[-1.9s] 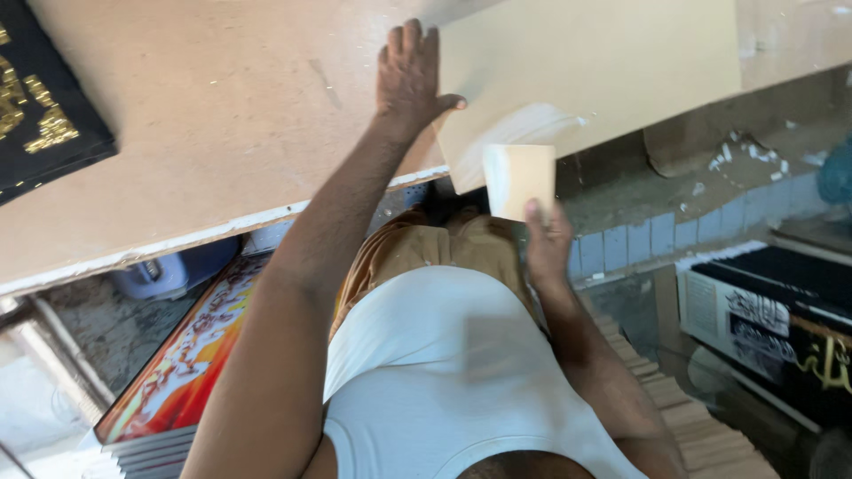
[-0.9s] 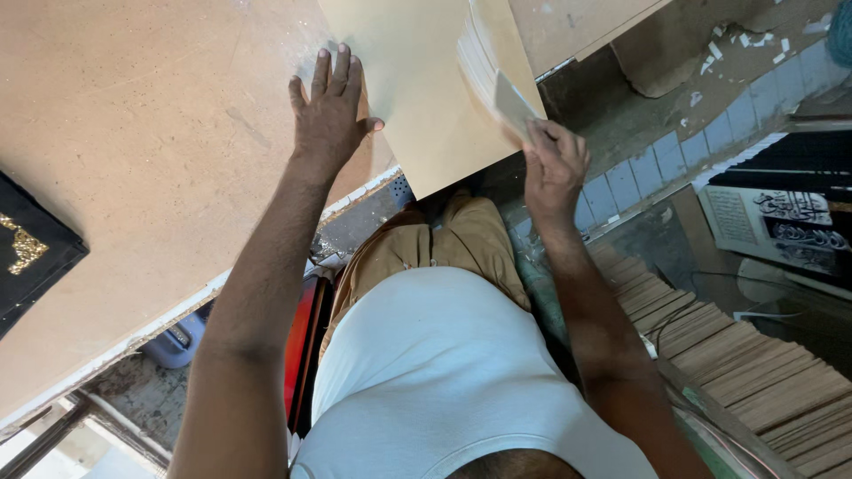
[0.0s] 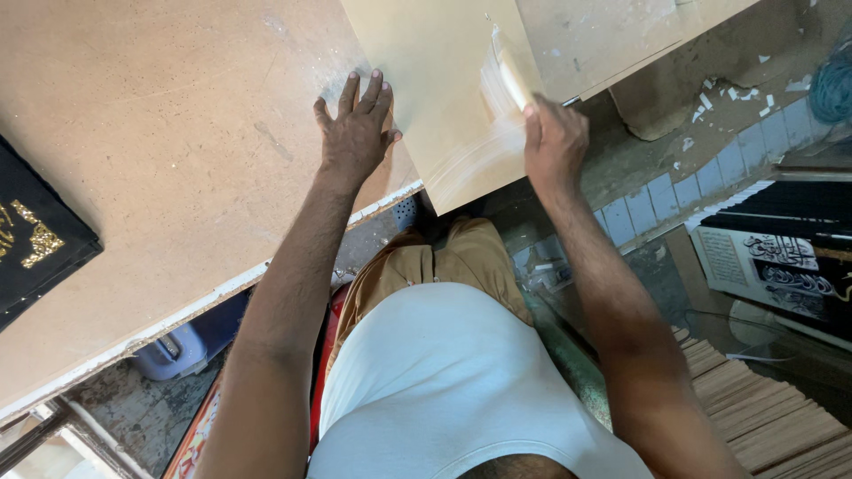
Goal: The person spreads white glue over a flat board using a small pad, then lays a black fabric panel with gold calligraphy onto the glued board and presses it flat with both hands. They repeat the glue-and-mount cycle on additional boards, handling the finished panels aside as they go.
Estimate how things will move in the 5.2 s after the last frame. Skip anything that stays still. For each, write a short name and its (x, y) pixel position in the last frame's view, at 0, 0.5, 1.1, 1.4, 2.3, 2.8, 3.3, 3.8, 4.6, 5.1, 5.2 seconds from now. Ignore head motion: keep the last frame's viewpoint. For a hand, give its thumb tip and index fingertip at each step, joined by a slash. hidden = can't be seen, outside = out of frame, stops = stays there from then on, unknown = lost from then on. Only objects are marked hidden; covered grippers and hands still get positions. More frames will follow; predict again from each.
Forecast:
tan rectangular board: (446, 87) (445, 33) (487, 106) (480, 99) (507, 73) (507, 73) (507, 73) (507, 73) (505, 79) (398, 30) (393, 38)
small square glue spreader pad: (514, 77) (525, 169) (630, 103) (625, 16) (658, 43) (487, 133) (500, 100) (397, 172) (490, 188) (552, 138) (547, 140)
left hand: (401, 137)/(387, 84) (417, 142)/(401, 95) (381, 137)/(351, 113) (357, 168)/(332, 138) (410, 169)/(371, 94) (412, 163)/(373, 95) (387, 133)/(374, 96) (381, 130)/(375, 97) (390, 134)/(381, 104) (417, 185)/(406, 205) (414, 172)/(400, 182)
right hand: (519, 122)/(521, 108) (542, 191)/(534, 183) (651, 115)/(634, 115) (650, 40)/(637, 32) (657, 79)/(659, 65) (513, 162)/(509, 154) (523, 127)/(521, 121) (442, 178)/(437, 166) (503, 204)/(498, 195) (567, 162)/(560, 152) (562, 162)/(557, 154)

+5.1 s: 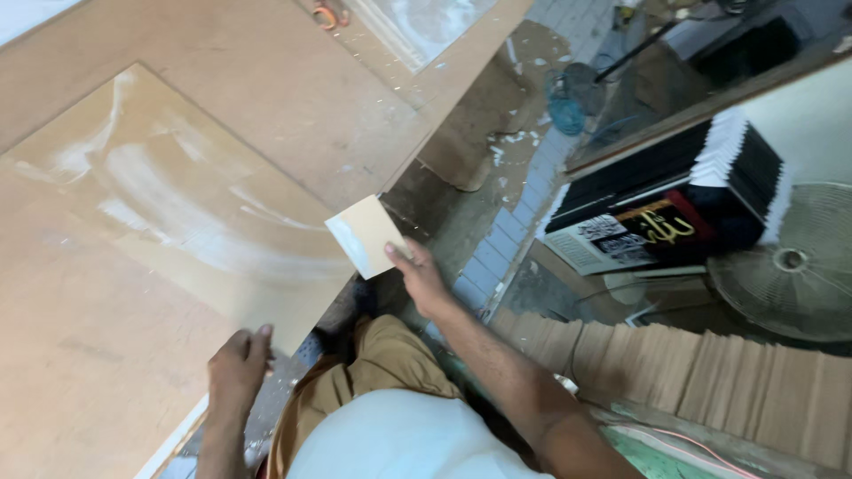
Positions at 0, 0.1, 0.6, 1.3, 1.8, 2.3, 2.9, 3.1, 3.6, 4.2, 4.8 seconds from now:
tan rectangular board: (186, 206) (183, 214) (196, 213) (196, 213) (209, 210) (287, 229) (267, 228) (256, 232) stops
small square glue spreader pad: (369, 236) (365, 239) (320, 339) (286, 250) (393, 235) (413, 188) (344, 197) (336, 230) (306, 254) (355, 162) (402, 83)
left hand: (268, 328)/(267, 351) (258, 318)/(249, 334) (240, 318)/(194, 285) (219, 316)/(199, 284) (268, 316)/(256, 284) (249, 308)/(176, 292) (276, 348)/(193, 343) (278, 349)/(193, 345) (274, 348)/(189, 347) (267, 351)/(172, 360) (164, 433)/(159, 444)
right hand: (388, 249)/(382, 243) (385, 251)/(380, 245) (349, 330)/(324, 328) (316, 279)/(305, 275) (408, 246)/(399, 244) (434, 190)/(424, 190) (376, 213)/(364, 208) (366, 216)/(358, 213) (341, 252)/(333, 251) (373, 158)/(370, 153) (399, 101)/(394, 112)

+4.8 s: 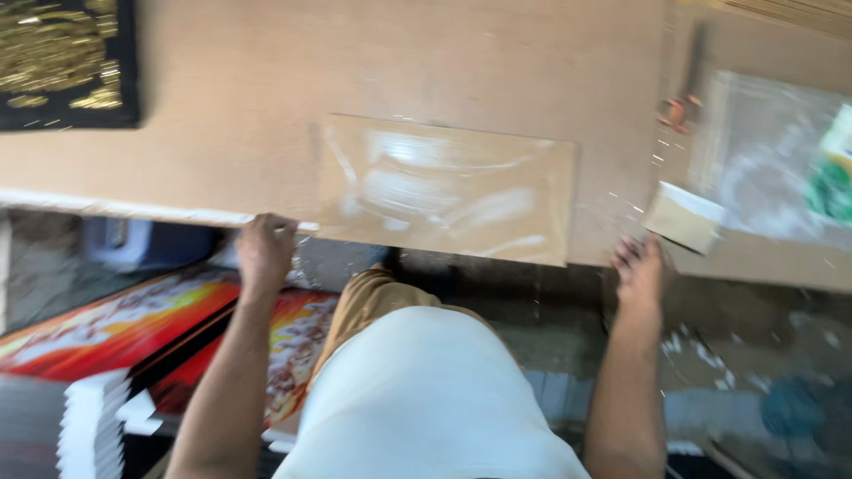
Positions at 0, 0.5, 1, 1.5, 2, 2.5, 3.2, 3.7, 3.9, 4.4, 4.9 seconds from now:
black fabric panel with gold calligraphy: (56, 56) (56, 56) (56, 56) (111, 84) (14, 66) (257, 157) (367, 249) (443, 250) (440, 240) (438, 225) (437, 222)
left hand: (293, 224)/(286, 226) (189, 168)/(179, 180) (132, 109)/(123, 109) (122, 111)/(122, 110) (54, 76)/(39, 83) (278, 227)/(282, 215) (257, 157)/(259, 141) (325, 162)/(325, 160) (321, 150)/(321, 148) (321, 128)/(320, 127) (321, 124)/(321, 118)
right hand: (660, 229)/(645, 230) (601, 238)/(596, 230) (515, 224)/(512, 217) (487, 223)/(486, 222) (428, 187)/(428, 188) (302, 126)/(315, 119) (458, 252)/(459, 252) (573, 243)/(568, 242) (575, 203)/(577, 202) (574, 158)/(578, 161) (578, 159)/(582, 156)

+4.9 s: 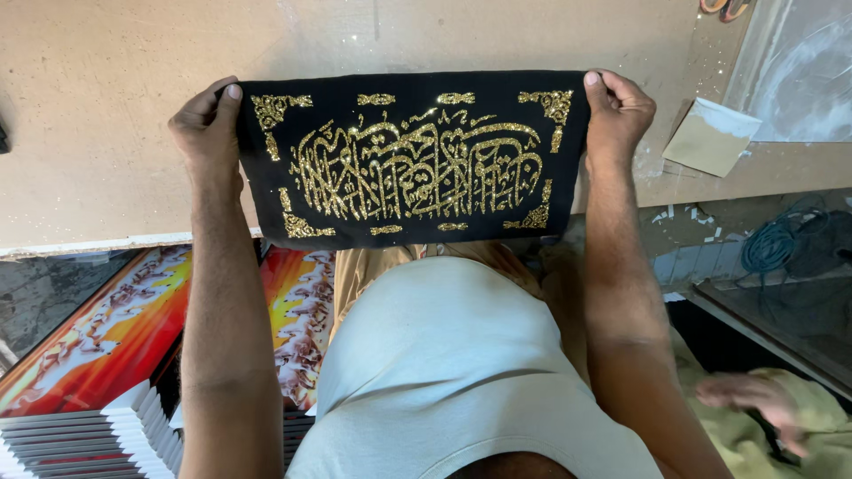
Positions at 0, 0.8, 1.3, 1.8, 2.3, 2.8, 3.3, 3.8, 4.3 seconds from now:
left hand: (235, 89)/(233, 78) (216, 93)/(218, 98) (219, 96)/(217, 98) (219, 94)/(219, 97) (217, 84)/(220, 92) (247, 157)/(244, 157) (222, 138)/(216, 138) (206, 133)/(208, 135) (186, 125)/(214, 112)
right hand: (587, 73)/(592, 67) (604, 66)/(608, 74) (599, 72)/(604, 79) (597, 71)/(602, 79) (593, 70)/(593, 74) (569, 137)/(576, 136) (587, 121)/(595, 133) (609, 120)/(585, 112) (622, 119)/(596, 105)

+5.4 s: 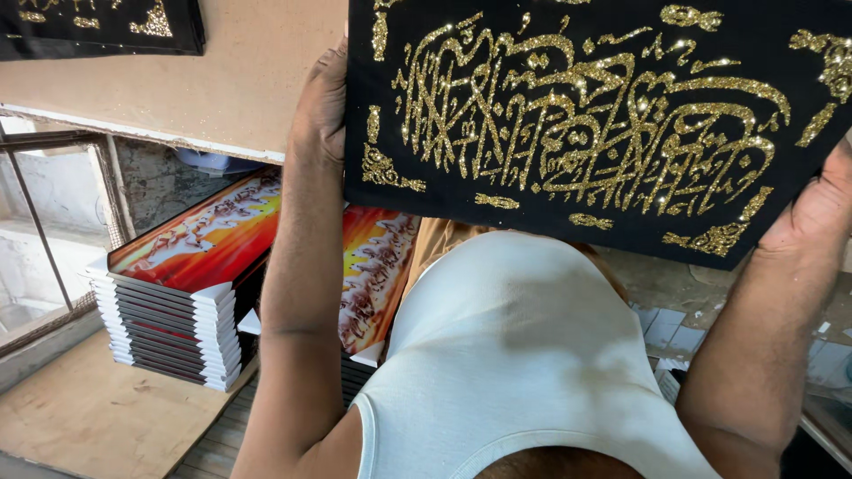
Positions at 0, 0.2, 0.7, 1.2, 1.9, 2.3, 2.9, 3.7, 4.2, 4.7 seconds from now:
black fabric panel with gold calligraphy: (579, 120) (576, 120) (629, 89) (555, 37) (605, 42) (614, 35) (613, 24) (546, 98) stops
left hand: (352, 36)/(376, 32) (341, 22)/(377, 29) (392, 122)/(386, 79) (351, 110)/(344, 62) (348, 124)/(333, 75) (361, 102)/(343, 61) (364, 102)/(356, 78) (371, 121)/(333, 104) (480, 54)/outside (473, 65)/outside
right hand: (826, 126)/(798, 106) (851, 135)/(816, 106) outside (820, 225)/outside (748, 224)/(827, 173) (794, 204)/(829, 175) (806, 181)/(849, 142) (738, 173)/(793, 150) (645, 76)/(740, 6) (650, 86)/(738, 24)

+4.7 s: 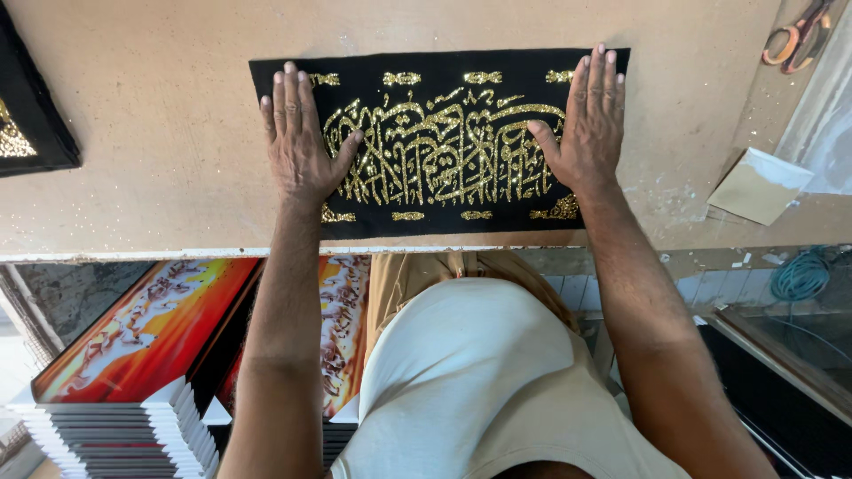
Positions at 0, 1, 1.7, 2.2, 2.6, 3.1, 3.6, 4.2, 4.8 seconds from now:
black fabric panel with gold calligraphy: (443, 146) (443, 146) (443, 146) (293, 181) (251, 187) outside outside outside outside
left hand: (363, 129)/(299, 74) (363, 122)/(298, 75) (356, 210)/(301, 170) (249, 259)/(265, 254) (272, 240)/(264, 239) outside outside outside outside
right hand: (529, 120)/(589, 52) (488, 139)/(552, 75) (530, 190)/(585, 135) (390, 225)/(427, 146) (383, 155)/(432, 85) (361, 98)/(446, 44) (374, 106)/(457, 52) (381, 115)/(464, 58) (425, 121)/(483, 77)

